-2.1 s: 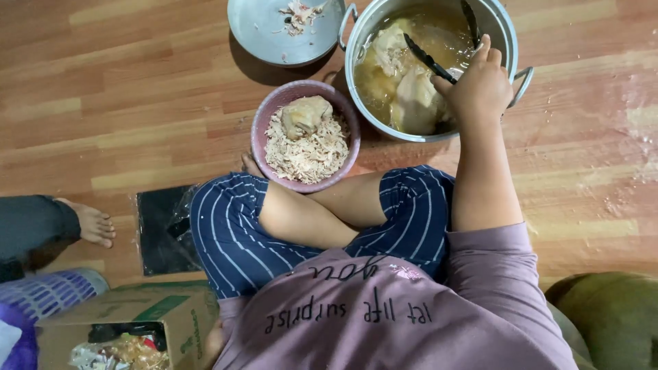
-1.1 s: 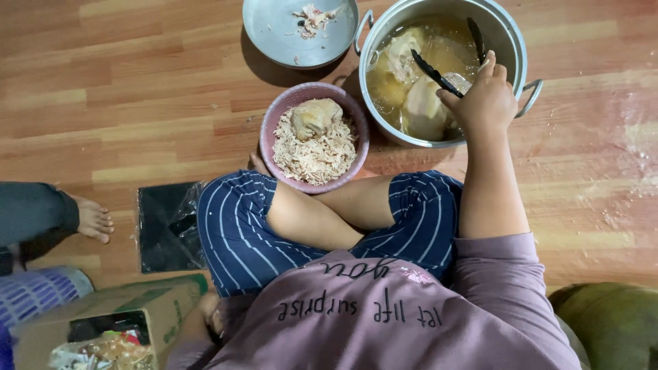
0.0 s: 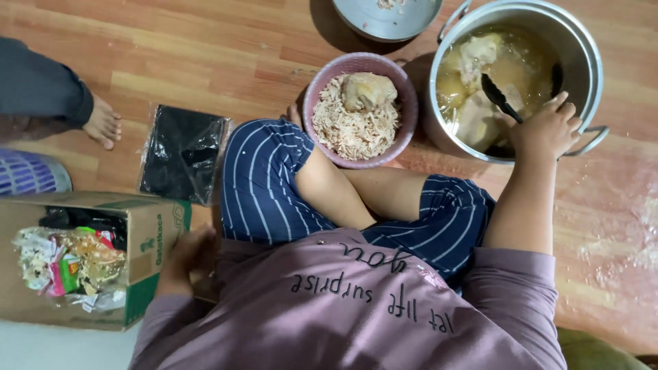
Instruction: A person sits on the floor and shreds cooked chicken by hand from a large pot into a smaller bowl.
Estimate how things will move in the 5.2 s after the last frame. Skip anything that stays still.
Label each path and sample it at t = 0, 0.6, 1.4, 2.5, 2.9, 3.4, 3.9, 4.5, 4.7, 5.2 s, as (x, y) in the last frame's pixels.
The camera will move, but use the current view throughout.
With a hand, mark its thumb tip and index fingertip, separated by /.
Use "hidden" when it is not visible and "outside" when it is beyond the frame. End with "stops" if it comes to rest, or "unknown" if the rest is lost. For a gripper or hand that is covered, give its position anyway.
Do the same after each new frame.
black tongs: (524, 103) (549, 109) stops
cooked chicken piece: (368, 91) (340, 110) (377, 89) (390, 101) (375, 110) (385, 93) (388, 101) (393, 100) (392, 99) (369, 89)
left hand: (206, 229)/(212, 234) (312, 77)/(311, 89) (363, 92)/(356, 87) (395, 90)/(390, 101) (386, 90)/(386, 101) (389, 112)/(383, 96) (390, 112)/(386, 96) (390, 112)/(391, 105) (390, 109)/(392, 103) (370, 87)/(365, 87)
right hand: (498, 116)/(569, 94) (342, 118)/(343, 100) (378, 97)/(386, 75) (413, 110)/(434, 84) (407, 121)/(419, 90) (394, 106)/(400, 99) (392, 107)/(395, 108) (399, 99)/(401, 100) (397, 96)/(400, 98) (412, 92)/(408, 92)

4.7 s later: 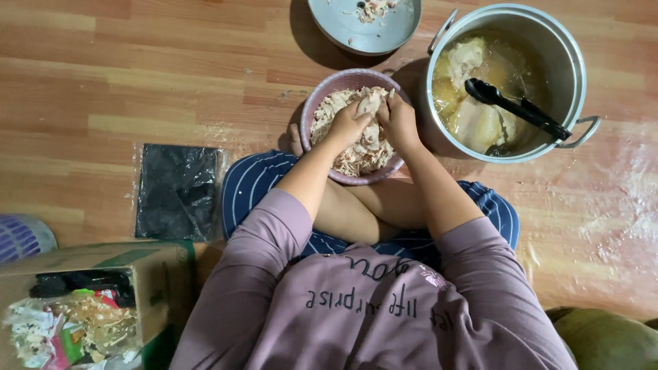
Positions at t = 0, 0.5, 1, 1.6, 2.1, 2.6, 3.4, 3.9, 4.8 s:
cooked chicken piece: (371, 109) (348, 101) (340, 105) (361, 100) (358, 103) (354, 102) (353, 99) (366, 107) (364, 107)
left hand: (373, 120)/(372, 113) (352, 100)/(345, 100) (336, 98)/(331, 97) (361, 97)/(358, 101) (358, 99)/(351, 103) (352, 97)/(345, 107) (350, 101)/(351, 101) (358, 117)/(361, 120) (363, 112)/(360, 99)
right hand: (379, 107)/(381, 109) (391, 102)/(387, 102) (386, 37)/(388, 30) (364, 118)/(375, 111) (381, 109)/(386, 97) (349, 132)/(361, 120) (361, 118)/(364, 109) (373, 108)/(375, 96) (363, 111)/(370, 107)

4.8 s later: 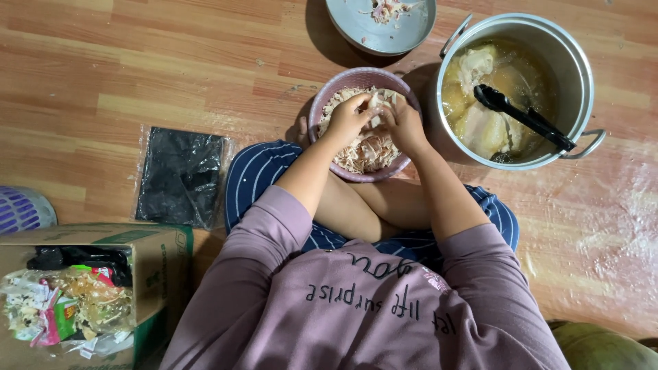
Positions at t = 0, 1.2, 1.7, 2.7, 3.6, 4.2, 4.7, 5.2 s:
right hand: (376, 110)/(383, 108) (384, 107)/(390, 106) (390, 107)/(392, 104) (395, 101)/(391, 106) (382, 113)/(382, 119) (381, 111)/(384, 114) (384, 112)/(384, 111) (386, 108)/(386, 107)

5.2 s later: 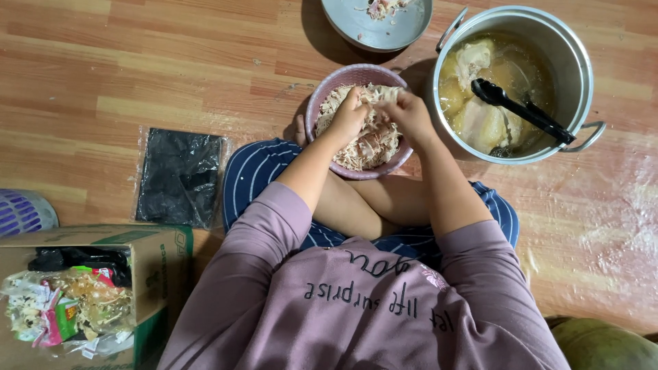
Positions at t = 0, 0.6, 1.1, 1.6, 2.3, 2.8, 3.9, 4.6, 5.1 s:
left hand: (367, 107)/(367, 97) (374, 102)/(372, 99) (368, 101)/(367, 91) (369, 97)/(371, 96) (364, 103)/(367, 100) (365, 91)/(365, 93) (370, 102)/(368, 92) stops
right hand: (385, 105)/(385, 104) (382, 103)/(384, 107) (382, 96)/(386, 98) (384, 94)/(379, 92) (386, 95)/(383, 99) (375, 97)/(375, 99) (380, 98)/(379, 102) (384, 95)/(380, 94) (379, 98)/(379, 96)

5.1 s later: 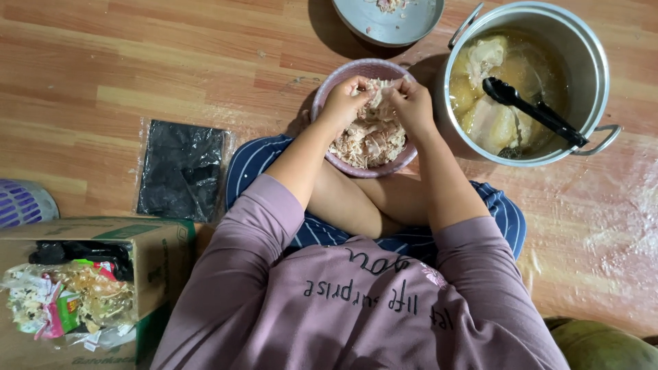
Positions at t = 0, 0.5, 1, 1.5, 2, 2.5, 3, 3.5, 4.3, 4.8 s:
cooked chicken piece: (378, 95) (378, 95) (373, 96) (364, 99) (370, 89) (376, 91) (374, 94) (373, 92) (374, 92) (381, 86)
black packet in clear plastic: (182, 171) (182, 171) (182, 171) (182, 171) (182, 171) (182, 171) (182, 171) (182, 171) (169, 153) (206, 85)
left hand: (372, 97)/(371, 89) (369, 92)/(365, 85) (365, 92)/(365, 86) (356, 90)/(359, 85) (364, 95)/(362, 83) (381, 98)/(374, 85) (370, 101)/(372, 92) (369, 92)/(373, 88) (131, 155)/(123, 153) (192, 60)/(153, 47)
right hand: (384, 94)/(384, 92) (388, 91)/(385, 87) (378, 92)/(377, 89) (371, 103)/(371, 98) (370, 102)/(375, 92) (379, 104)/(381, 102) (372, 103)/(377, 100) (374, 96)/(377, 95) (371, 102)/(372, 86) (385, 95)/(381, 83)

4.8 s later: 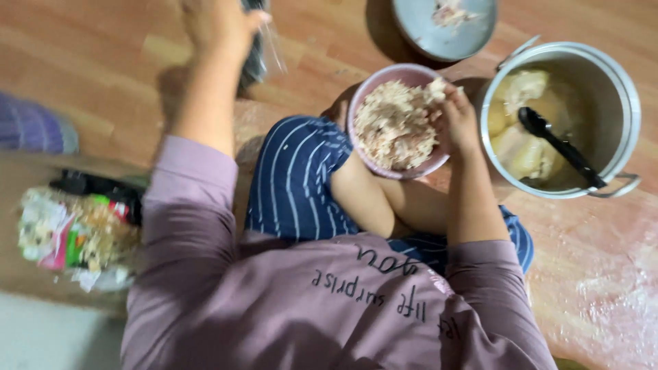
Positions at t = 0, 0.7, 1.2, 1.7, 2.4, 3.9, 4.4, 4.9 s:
cooked chicken piece: (439, 90) (434, 88) (436, 92) (435, 98) (442, 96) (454, 104) stops
black packet in clear plastic: (257, 46) (273, 35) stops
left hand: (262, 17)/outside (427, 95)/(423, 81) (417, 91)/(420, 79) (425, 95)/(423, 87) (430, 99)/(424, 85) (444, 109)/(444, 94) (444, 107)/(441, 90) (440, 96)/(442, 89)
right hand: (441, 100)/(439, 88) (442, 100)/(446, 99) (462, 95)/(460, 95) (453, 100)/(446, 102) (448, 113)/(448, 110) (460, 105)/(460, 104) (486, 98)/(476, 99) (469, 106)/(463, 100)

